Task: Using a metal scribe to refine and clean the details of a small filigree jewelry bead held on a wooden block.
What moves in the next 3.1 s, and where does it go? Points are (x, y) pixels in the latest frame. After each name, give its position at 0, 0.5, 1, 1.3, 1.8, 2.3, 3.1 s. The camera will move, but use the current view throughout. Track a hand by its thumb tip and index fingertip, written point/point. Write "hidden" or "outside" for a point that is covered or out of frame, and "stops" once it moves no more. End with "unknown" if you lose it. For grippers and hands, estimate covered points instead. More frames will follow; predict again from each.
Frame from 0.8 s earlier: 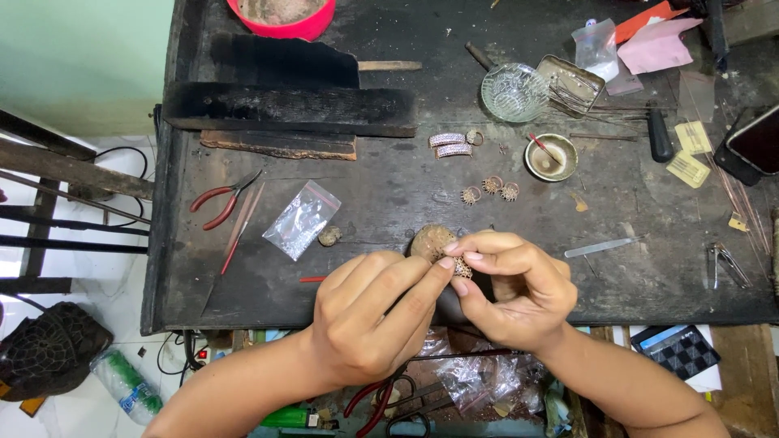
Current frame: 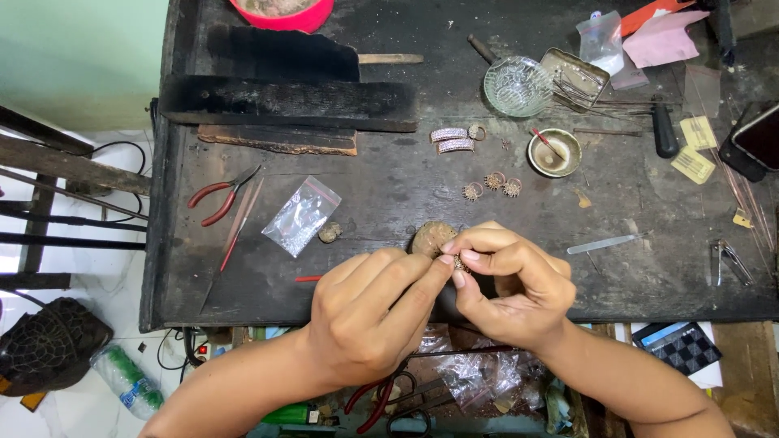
right hand: (454, 267)/(470, 266) (454, 270)/(472, 269) (452, 270)/(470, 269) (457, 271)/(480, 267) (466, 278)/(497, 276) (463, 277)/(488, 267) (463, 272)/(488, 286)

